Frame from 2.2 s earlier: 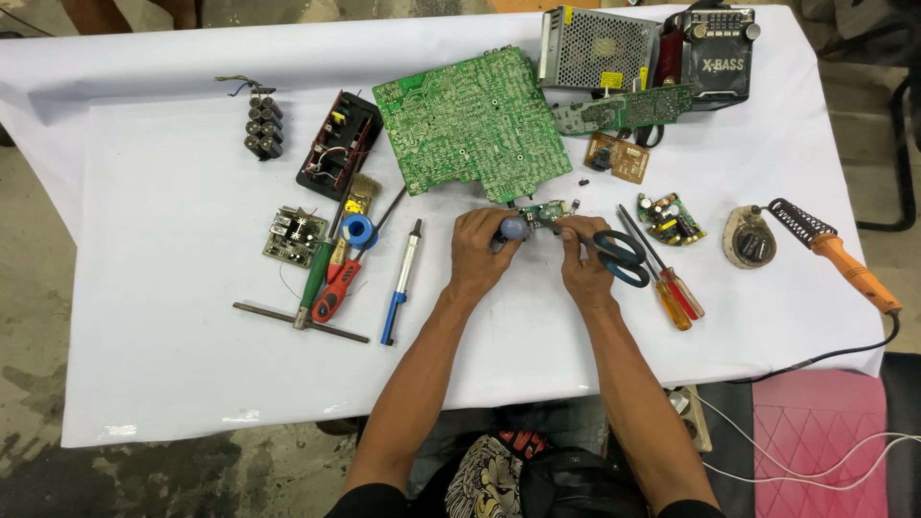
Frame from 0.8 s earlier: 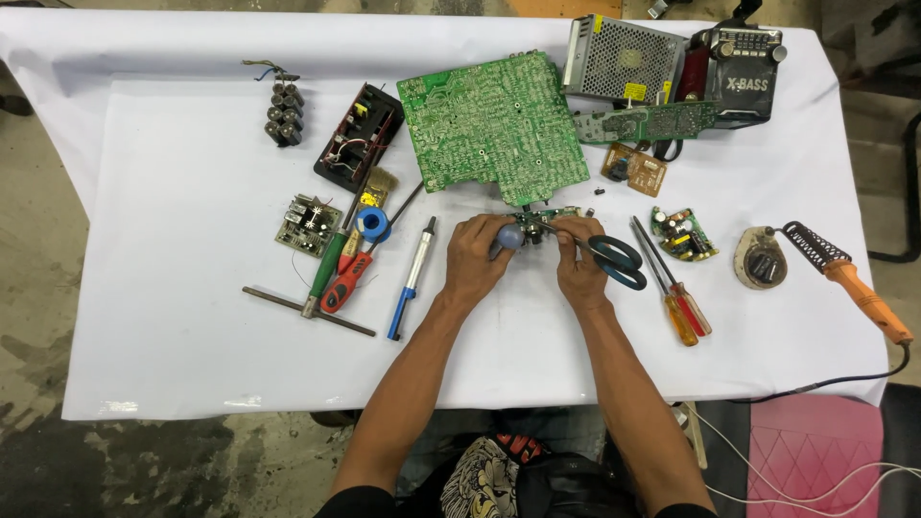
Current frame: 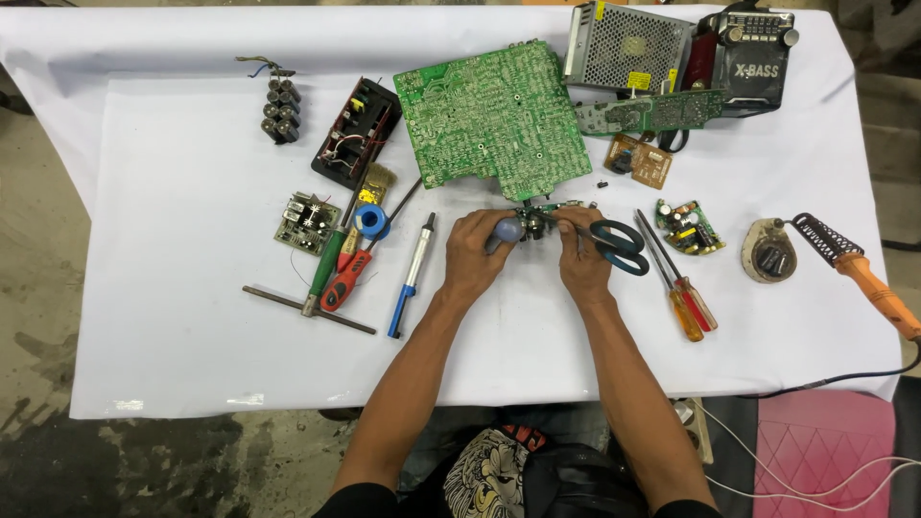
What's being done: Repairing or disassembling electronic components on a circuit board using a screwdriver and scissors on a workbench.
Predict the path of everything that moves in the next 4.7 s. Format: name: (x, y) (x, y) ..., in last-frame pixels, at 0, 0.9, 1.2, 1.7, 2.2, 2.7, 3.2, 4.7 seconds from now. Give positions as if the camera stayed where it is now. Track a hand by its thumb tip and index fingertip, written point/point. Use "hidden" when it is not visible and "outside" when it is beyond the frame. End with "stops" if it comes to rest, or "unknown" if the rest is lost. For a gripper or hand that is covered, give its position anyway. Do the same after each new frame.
scissors with dark teal handles: (603, 242) (609, 245) (606, 244) (619, 246) stops
small narrow green circuit board: (540, 216) (540, 215) (539, 215) (543, 216) (544, 216) (559, 215) stops
left hand: (514, 236)/(515, 214) (516, 233)/(513, 213) (515, 233)/(510, 213) (514, 232)/(510, 214) (514, 233)/(510, 214) (535, 229)/(531, 211) (541, 227)/(531, 212) (534, 231)/(533, 211)
right hand: (565, 219)/(556, 215) (571, 221)/(562, 222) (570, 222)/(561, 223) (586, 223)/(575, 223) stops

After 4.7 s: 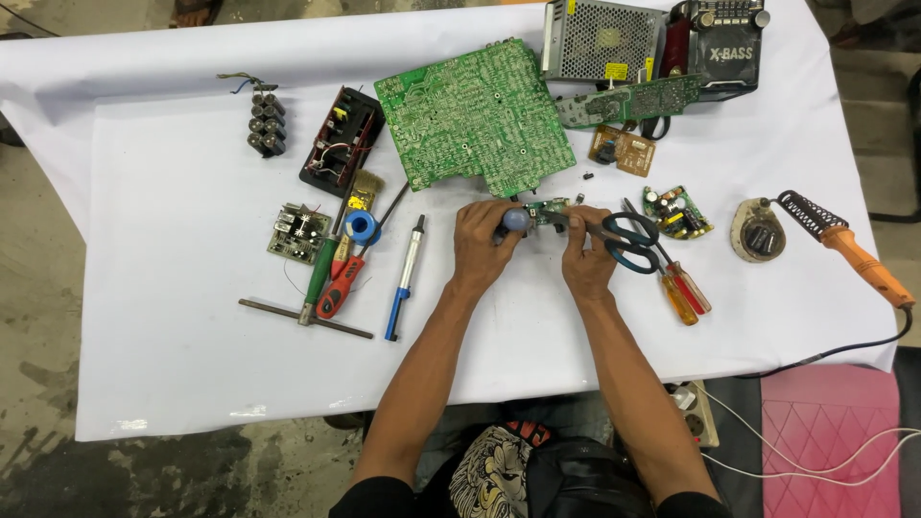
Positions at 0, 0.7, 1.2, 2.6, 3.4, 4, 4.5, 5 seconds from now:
scissors with dark teal handles: (612, 237) (609, 242) (607, 240) (637, 245) (632, 234) (616, 230) (622, 231) (627, 227)
blue-handled screwdriver: (514, 220) (518, 223) (518, 223) (517, 224) (531, 227) (533, 227) (531, 225) (531, 219)
left hand: (523, 224)/(521, 204) (527, 227)/(524, 207) (528, 227)/(524, 209) (531, 225)/(526, 208) (541, 231)/(538, 212) stops
right hand: (575, 212)/(566, 213) (571, 216)/(565, 217) (570, 220)/(561, 223) (606, 218)/(593, 217) (600, 211)/(586, 212) (572, 208)/(569, 209) (575, 207)/(573, 206) (581, 205)/(577, 204)

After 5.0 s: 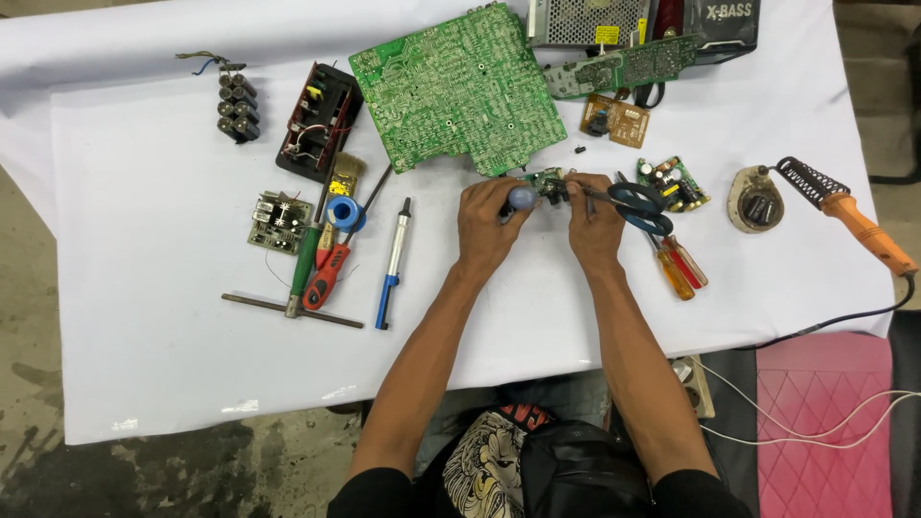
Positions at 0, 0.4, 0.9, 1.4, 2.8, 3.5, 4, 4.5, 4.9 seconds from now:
scissors with dark teal handles: (622, 203) (617, 215) (601, 219) (608, 217) (623, 168) (610, 208) (610, 205) (614, 210) (596, 201)
blue-handled screwdriver: (521, 199) (518, 201) (516, 202) (522, 204) (524, 207) (504, 206) (480, 207) stops
small narrow green circuit board: (545, 183) (542, 183) (540, 183) (540, 183) (547, 184) (535, 186) (524, 189) (520, 190) (511, 191)
left hand: (532, 203)/(526, 183) (526, 205)/(523, 182) (528, 204)/(522, 188) (528, 206)/(526, 187) (532, 209)/(529, 190) (519, 204)/(509, 189) (493, 209)/(486, 188) stops
right hand: (573, 181)/(569, 181) (570, 185)/(564, 185) (549, 195)/(549, 194) (557, 193)/(554, 193) (579, 165)/(575, 170) (558, 188)/(555, 193) (554, 188)/(550, 193) (555, 188)/(549, 188) (536, 187)/(534, 189)

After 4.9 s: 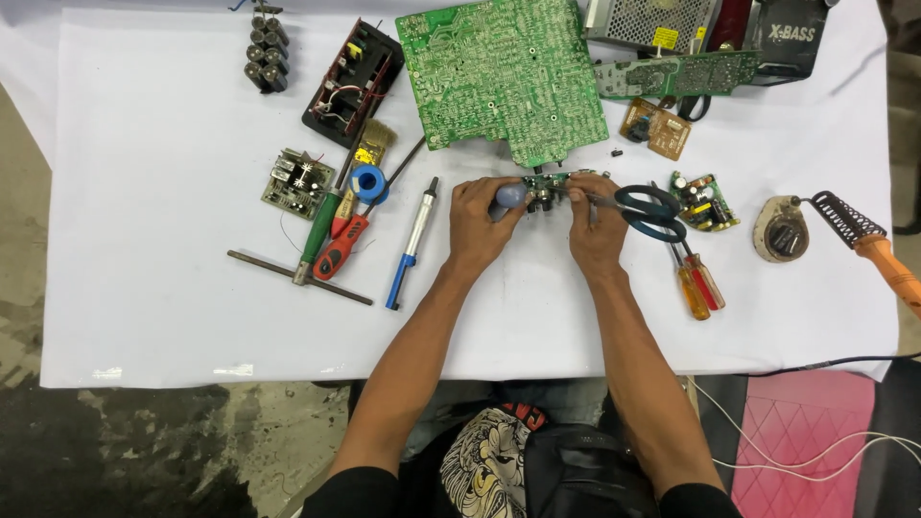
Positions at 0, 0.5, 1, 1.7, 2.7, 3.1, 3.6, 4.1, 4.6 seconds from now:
scissors with dark teal handles: (633, 209) (623, 218) (630, 216) (644, 215) (644, 225) (642, 227) (644, 226) (633, 242) (624, 235)
blue-handled screwdriver: (509, 196) (506, 193) (513, 195) (523, 192) (525, 196) (524, 194) (527, 196) stops
small narrow green circuit board: (547, 186) (544, 183) (549, 184) (565, 181) stops
left hand: (529, 200)/(519, 181) (524, 197)/(514, 177) (536, 195)/(525, 176) (541, 197)/(536, 178) stops
right hand: (574, 186)/(570, 187) (568, 188)/(566, 185) (572, 187)/(572, 186) (589, 185)/(583, 186) (598, 193)/(592, 192) (597, 193)/(591, 192) (590, 191)/(587, 191) (592, 198)/(587, 194) (584, 197)/(580, 195)

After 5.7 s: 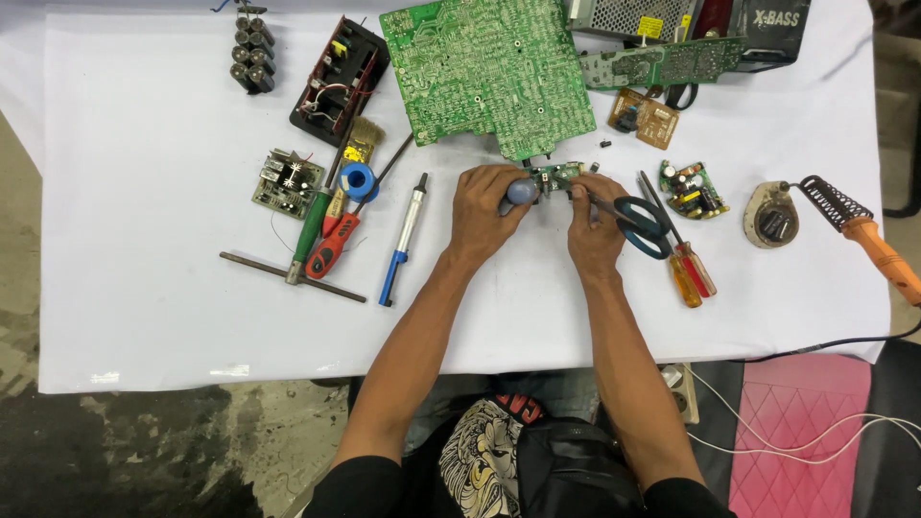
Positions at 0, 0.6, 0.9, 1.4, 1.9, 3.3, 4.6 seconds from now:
scissors with dark teal handles: (627, 220) (634, 213) (631, 219) (623, 223) (627, 216) (647, 228) (658, 193)
right hand: (578, 183)/(575, 183) (582, 184)/(577, 185) (585, 185)/(581, 185) (579, 187)/(575, 188) (579, 187)/(575, 189) (602, 187)/(595, 180) (609, 170)/(600, 170)

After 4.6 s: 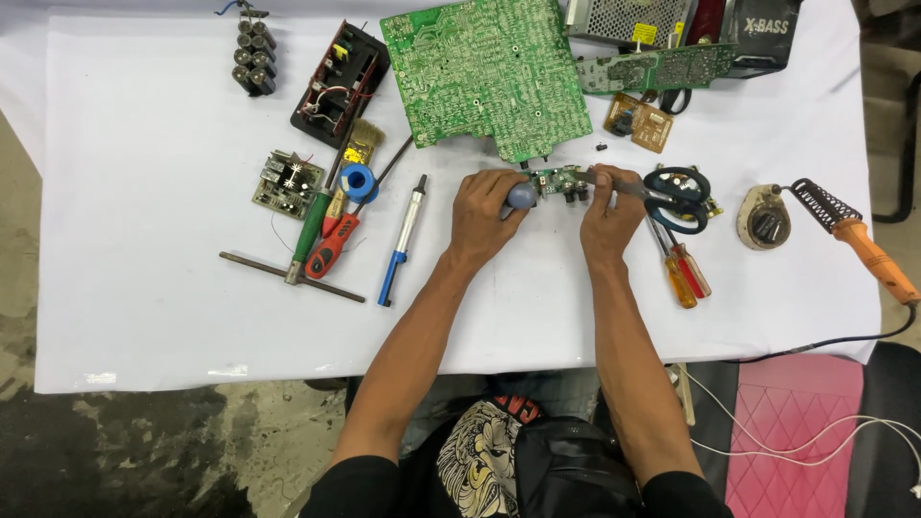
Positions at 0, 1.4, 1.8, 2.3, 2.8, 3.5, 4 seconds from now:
scissors with dark teal handles: (655, 194) (622, 211) (627, 212) (627, 212) (622, 215) (630, 211) (611, 207)
blue-handled screwdriver: (521, 197) (522, 198) (522, 199) (521, 199) (520, 199) (495, 198) (488, 194)
small narrow green circuit board: (560, 180) (554, 178) (553, 178) (555, 180) (555, 179) (537, 184) (531, 189)
left hand: (530, 200)/(526, 179) (530, 201)/(528, 180) (530, 201)/(527, 180) (531, 202)/(527, 181) (531, 201)/(527, 181) (512, 199)/(504, 182) (508, 196)/(495, 183)
right hand: (607, 172)/(598, 172) (575, 186)/(572, 187) (574, 185)/(570, 187) (578, 185)/(572, 187) (577, 187)/(571, 190) (577, 184)/(566, 185) (556, 188)/(553, 189)

